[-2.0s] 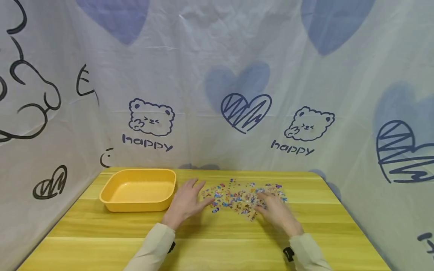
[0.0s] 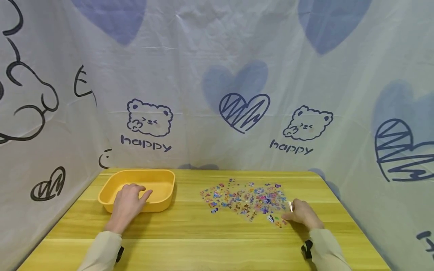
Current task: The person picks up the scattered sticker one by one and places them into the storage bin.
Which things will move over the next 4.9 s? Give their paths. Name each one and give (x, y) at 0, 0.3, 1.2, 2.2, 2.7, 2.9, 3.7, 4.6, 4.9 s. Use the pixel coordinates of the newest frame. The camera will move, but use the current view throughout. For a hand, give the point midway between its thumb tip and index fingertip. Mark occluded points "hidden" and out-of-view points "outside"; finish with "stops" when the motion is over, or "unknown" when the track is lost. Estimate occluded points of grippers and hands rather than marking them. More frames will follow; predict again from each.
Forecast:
clear sticker sheet with blue and orange cartoons: (273, 208) (273, 208) (274, 195) (243, 177) (217, 176) (205, 176) (164, 182) (153, 190) (153, 193)
left hand: (151, 188) (141, 190) (127, 196) (123, 201) stops
right hand: (282, 209) (283, 207) (286, 187) (255, 179) (230, 177) (219, 178) (180, 183) (161, 188) (159, 193)

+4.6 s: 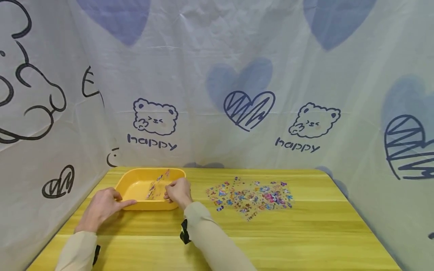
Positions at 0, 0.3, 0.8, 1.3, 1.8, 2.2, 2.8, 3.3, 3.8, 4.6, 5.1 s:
yellow plastic storage bin: (150, 188) (150, 188) (150, 189) (150, 189) (154, 189) (157, 188) (163, 188) stops
clear sticker sheet with blue and orange cartoons: (159, 187) (159, 190) (150, 191) (159, 191) stops
left hand: (132, 199) (132, 199) (133, 199) (133, 199) (137, 199) (140, 198) (145, 198) stops
right hand: (166, 186) (164, 191) (166, 190) (178, 183) (200, 185) (229, 187) (281, 194) (285, 196) (285, 196) (284, 196) (286, 188)

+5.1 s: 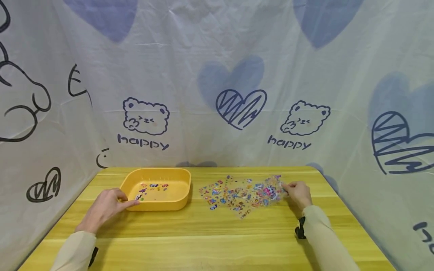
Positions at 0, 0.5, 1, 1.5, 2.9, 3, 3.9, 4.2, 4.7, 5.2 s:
clear sticker sheet with pink and purple cartoons: (269, 190) (274, 190) (280, 190) (285, 181) (274, 173) (273, 172) (245, 170) (238, 169) (215, 172) (195, 177)
right hand: (279, 185) (284, 181) (291, 186) (297, 180) (284, 175) (284, 174) (258, 171) (249, 171) (227, 174) (208, 178)

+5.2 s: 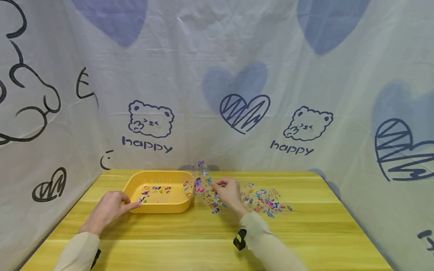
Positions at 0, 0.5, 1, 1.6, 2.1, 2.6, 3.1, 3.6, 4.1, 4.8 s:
clear sticker sheet with pink and purple cartoons: (198, 179) (180, 183) (169, 185) (161, 191) stops
right hand: (210, 181) (194, 184) (181, 187) (171, 190) (182, 187) (190, 188) (204, 192) (226, 193) (259, 193) (284, 204)

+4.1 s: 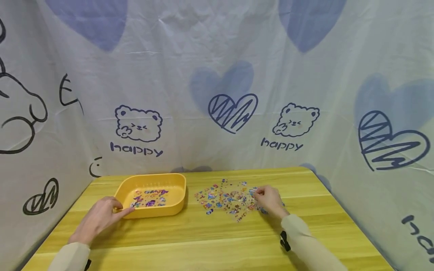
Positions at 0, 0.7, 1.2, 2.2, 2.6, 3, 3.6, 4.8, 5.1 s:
clear sticker sheet with pink and pale blue cartoons: (265, 200) (265, 200) (265, 200) (265, 198) (266, 195) (266, 195) (263, 193) (259, 184) (254, 181)
right hand: (251, 192) (277, 201) (277, 200) (275, 201) (279, 193) (281, 189) (279, 189) (275, 183) (270, 181)

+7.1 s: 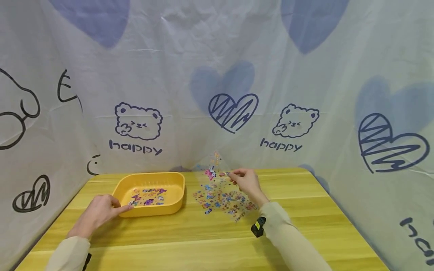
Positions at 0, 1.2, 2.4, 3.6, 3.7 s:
clear sticker sheet with pink and pale blue cartoons: (211, 172) (169, 179) (148, 190) (147, 197) (147, 197)
right hand: (228, 172) (187, 181) (162, 190) (168, 190) (170, 190)

